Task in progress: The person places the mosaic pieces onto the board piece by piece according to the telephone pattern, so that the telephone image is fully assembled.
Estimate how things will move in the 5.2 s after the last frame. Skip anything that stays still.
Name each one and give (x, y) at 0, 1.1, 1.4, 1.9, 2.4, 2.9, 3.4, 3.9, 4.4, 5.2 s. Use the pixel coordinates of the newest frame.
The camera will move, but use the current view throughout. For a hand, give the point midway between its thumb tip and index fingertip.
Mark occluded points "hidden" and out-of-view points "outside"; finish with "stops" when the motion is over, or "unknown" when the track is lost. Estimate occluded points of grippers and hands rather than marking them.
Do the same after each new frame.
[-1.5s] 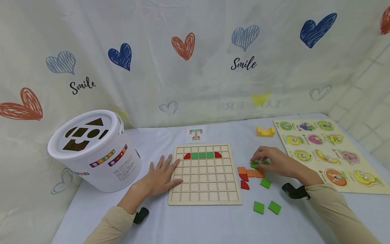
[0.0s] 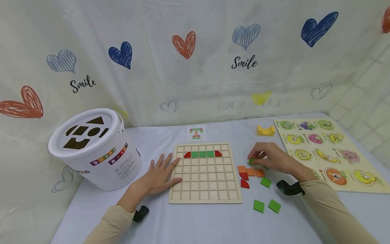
green square tile: (252, 162) (220, 160) stops
right hand: (255, 163) (223, 159) (223, 160) (223, 160) (223, 161) (225, 161) (226, 158) (239, 158) (268, 167) (271, 167)

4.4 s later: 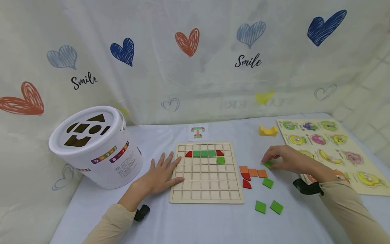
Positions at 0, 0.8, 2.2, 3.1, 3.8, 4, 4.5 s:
green square tile: (268, 165) (270, 165) (231, 155) (189, 159) stops
right hand: (270, 168) (273, 168) (235, 158) (193, 158) stops

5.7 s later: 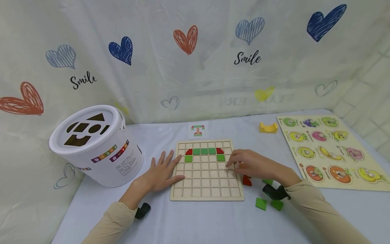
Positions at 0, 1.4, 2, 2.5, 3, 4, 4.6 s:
orange square tile: hidden (254, 170) (254, 169) (233, 165) (209, 158) (205, 158) (205, 158)
right hand: (236, 171) (257, 172) (258, 172) (236, 167) (213, 158) (209, 158) (208, 158)

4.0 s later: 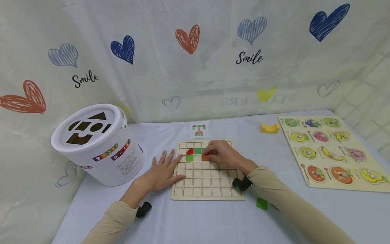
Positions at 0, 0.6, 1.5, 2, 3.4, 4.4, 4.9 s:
orange square tile: hidden hidden hidden (246, 167) (247, 163) (225, 159) (209, 160)
right hand: (210, 157) (209, 157) (225, 165) (245, 168) (249, 166) (228, 161) (213, 162)

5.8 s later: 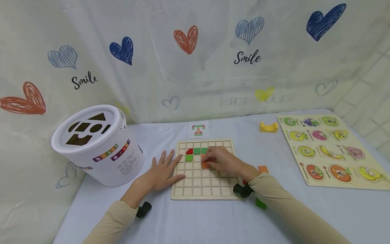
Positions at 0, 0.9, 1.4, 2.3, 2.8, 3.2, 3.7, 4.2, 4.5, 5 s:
orange square tile: (263, 169) (263, 169) (263, 169) (265, 166) (265, 166) (258, 161) (229, 166) (209, 172) (207, 173) (206, 173)
right hand: (208, 165) (221, 167) (255, 168) (267, 169) (268, 168) (260, 163) (231, 169) (212, 173) stops

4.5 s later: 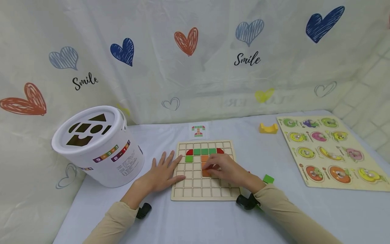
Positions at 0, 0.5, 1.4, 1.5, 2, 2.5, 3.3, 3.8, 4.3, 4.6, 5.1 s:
red quarter-circle tile: (247, 175) (247, 175) (247, 175) (247, 175) (247, 175) (247, 175) (247, 174) (247, 175) (243, 174) (239, 175) (232, 174)
right hand: (210, 173) (210, 174) (211, 176) (212, 176) (235, 177) (253, 178) (251, 178) (251, 179) (246, 178) (241, 180) (235, 179)

